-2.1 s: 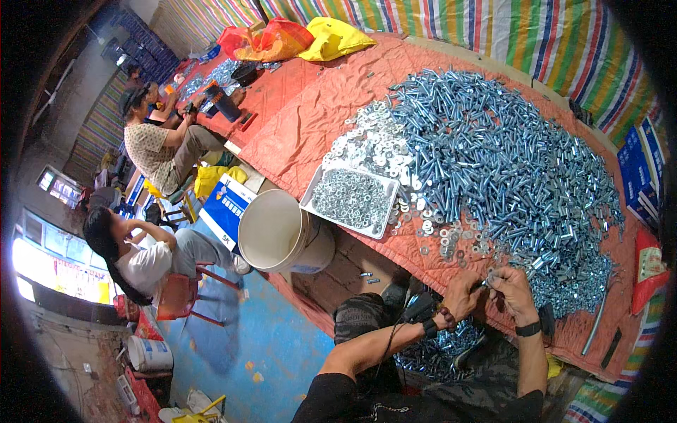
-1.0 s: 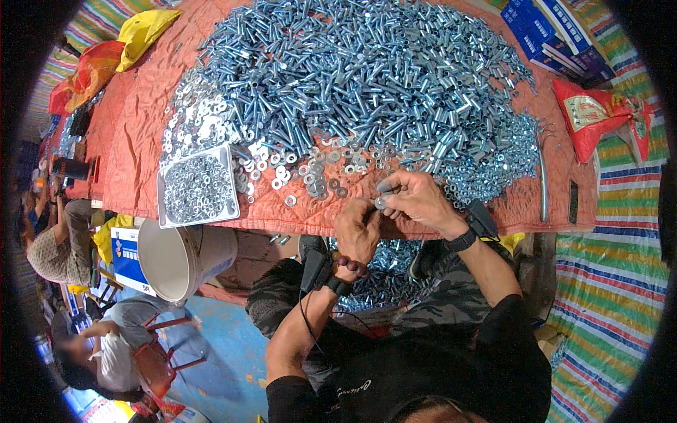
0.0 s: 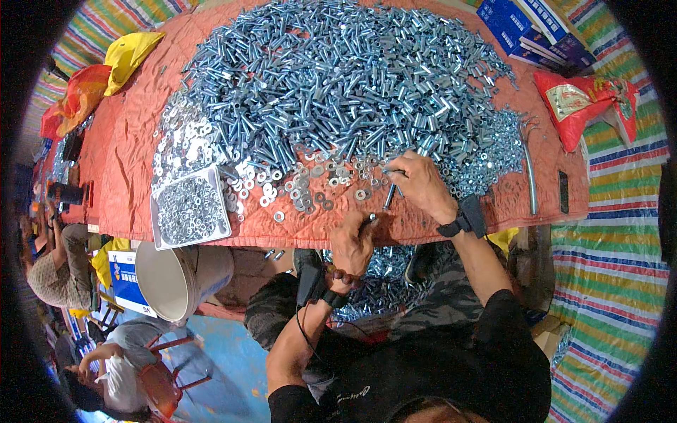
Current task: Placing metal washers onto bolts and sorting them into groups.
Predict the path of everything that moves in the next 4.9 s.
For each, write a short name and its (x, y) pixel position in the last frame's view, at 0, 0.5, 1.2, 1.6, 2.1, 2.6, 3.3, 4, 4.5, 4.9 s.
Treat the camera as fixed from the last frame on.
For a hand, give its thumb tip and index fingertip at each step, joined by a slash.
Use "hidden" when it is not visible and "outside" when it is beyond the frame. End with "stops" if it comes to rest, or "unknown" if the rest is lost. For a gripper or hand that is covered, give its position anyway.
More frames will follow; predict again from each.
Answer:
steel bolt: (369, 219) (379, 220) (382, 216) (383, 212) (385, 212) (386, 211) (386, 209) (387, 214) stops
metal sleeve: hidden hidden hidden (417, 172) (409, 188) (403, 194) (394, 202) (388, 215) (379, 218) (382, 219)
left hand: (371, 223)/(369, 218) (381, 225)/(383, 216) (381, 223)/(384, 211) (383, 217)/(385, 210) (381, 218)/(386, 206) (382, 217)/(387, 205) (383, 221)/(386, 202) (387, 217)/(385, 205) (383, 220)/(382, 212) (382, 223)/(385, 212)
right hand: (394, 174)/(391, 165) (420, 162)/(420, 157) (425, 177)/(421, 167) (418, 177)/(421, 167) (416, 190)/(406, 177) (411, 196)/(405, 183) (398, 209)/(397, 194) (393, 222)/(391, 193) (406, 188)/(403, 178) (395, 176)/(400, 173)

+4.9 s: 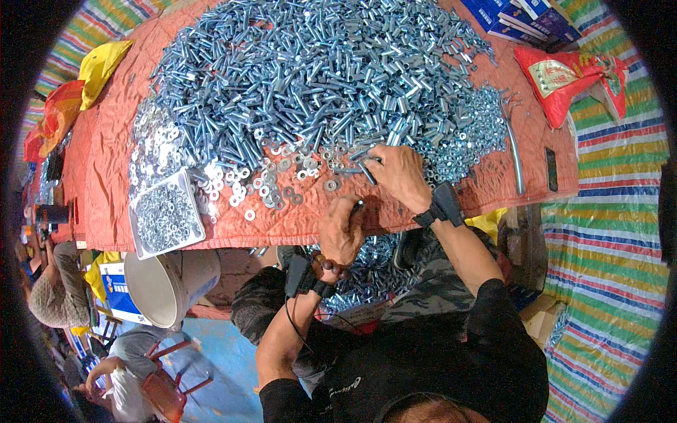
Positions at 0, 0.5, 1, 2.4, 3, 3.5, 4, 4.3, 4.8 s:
steel bolt: (358, 205) (363, 211) (364, 212) (368, 214) (364, 207) stops
small metal washer: hidden (360, 178) (351, 186) (356, 193) (368, 191) (367, 198) (365, 204) stops
right hand: (369, 163)/(374, 158) (366, 174)/(370, 173) (356, 185)/(358, 182) (362, 192)/(360, 184) (370, 192)/(369, 189) (369, 202)/(368, 197) (407, 167)/(407, 164) (404, 166)/(403, 157) (399, 173)/(397, 161)

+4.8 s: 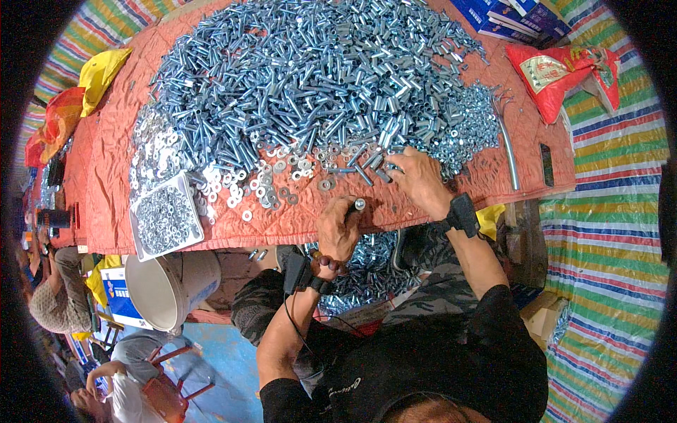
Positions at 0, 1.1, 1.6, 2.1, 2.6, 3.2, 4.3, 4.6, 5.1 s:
hex nut: hidden hidden hidden hidden hidden (395, 171) (364, 200) (371, 199) (366, 195)
right hand: (393, 172)/(391, 161) (397, 171)/(399, 166) (420, 150)/(423, 135) (405, 90)/(407, 67) (418, 165)/(418, 163) (397, 175)/(398, 169) (374, 207)/(371, 197) (372, 206)/(374, 195) (367, 210)/(372, 194)

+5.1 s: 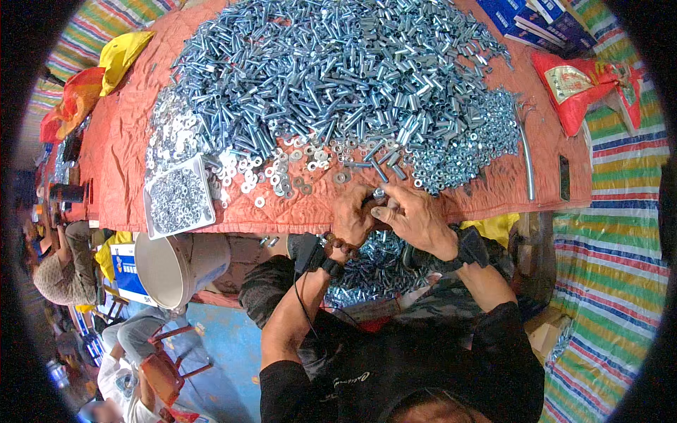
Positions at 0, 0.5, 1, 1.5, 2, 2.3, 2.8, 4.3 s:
steel bolt: (380, 170) (380, 170) (380, 170) (382, 186) (376, 197) (373, 195) (375, 196) hidden
metal sleeve: (399, 172) (399, 172) (399, 172) (399, 172) (397, 172) (392, 174) (386, 180) hidden
left hand: (374, 202)/(373, 194) (373, 203)/(371, 196) (378, 209)/(379, 199) (375, 211)/(384, 191) (377, 203)/(374, 195) (374, 201)/(371, 195) (377, 201)/(374, 195) (370, 222)/(382, 202)
right hand: (379, 207)/(385, 191) (389, 201)/(388, 193) (389, 183)/(394, 181) (391, 200)/(396, 191) (398, 178)/(403, 170) (395, 178)/(393, 179) (394, 181)/(386, 180) (352, 186)/(348, 174)

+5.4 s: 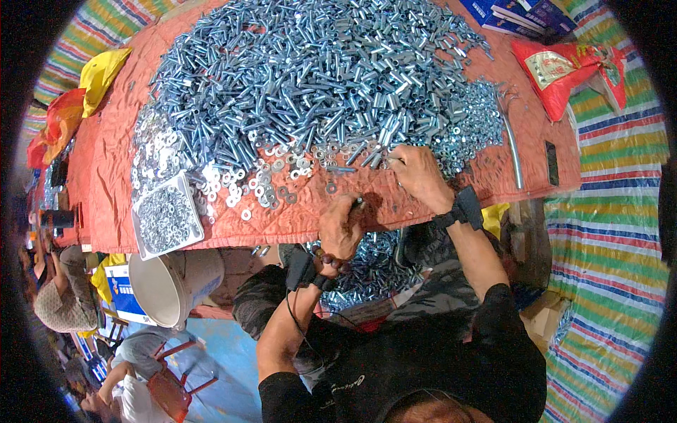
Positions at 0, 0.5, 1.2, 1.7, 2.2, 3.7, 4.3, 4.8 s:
small metal washer: hidden (380, 171) (372, 180) (367, 190) (362, 202) stops
hex nut: hidden hidden hidden hidden (401, 156) (364, 199) stops
right hand: (394, 160)/(395, 159) (389, 169)/(390, 169) (376, 179)/(380, 173) (364, 199)/(369, 203) (403, 159)/(405, 154) (365, 214)/(367, 190) (368, 208)/(366, 197) (381, 216)/(375, 185)

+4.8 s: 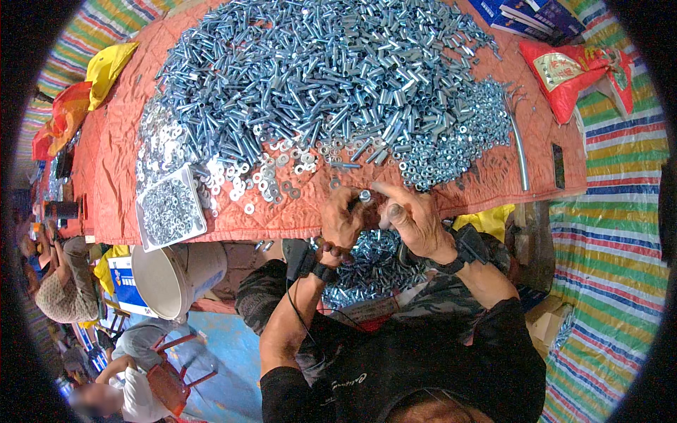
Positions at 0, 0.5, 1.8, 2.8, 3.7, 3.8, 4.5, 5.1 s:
steel bolt: (348, 166) (348, 166) (370, 197) (364, 194) (366, 209) stops
metal sleeve: (381, 158) (381, 158) (387, 159) (371, 190) (367, 212) stops
left hand: (366, 202)/(362, 196) (365, 201)/(361, 197) (364, 208)/(367, 193) (361, 204)/(362, 189) (361, 218)/(368, 197) stops
right hand: (386, 213)/(381, 181) (395, 213)/(379, 186) (390, 169)/(388, 161) (373, 194)/(366, 177) (362, 185)/(354, 179) (364, 184)/(356, 178) (363, 176)/(357, 167) (352, 171)/(351, 167)

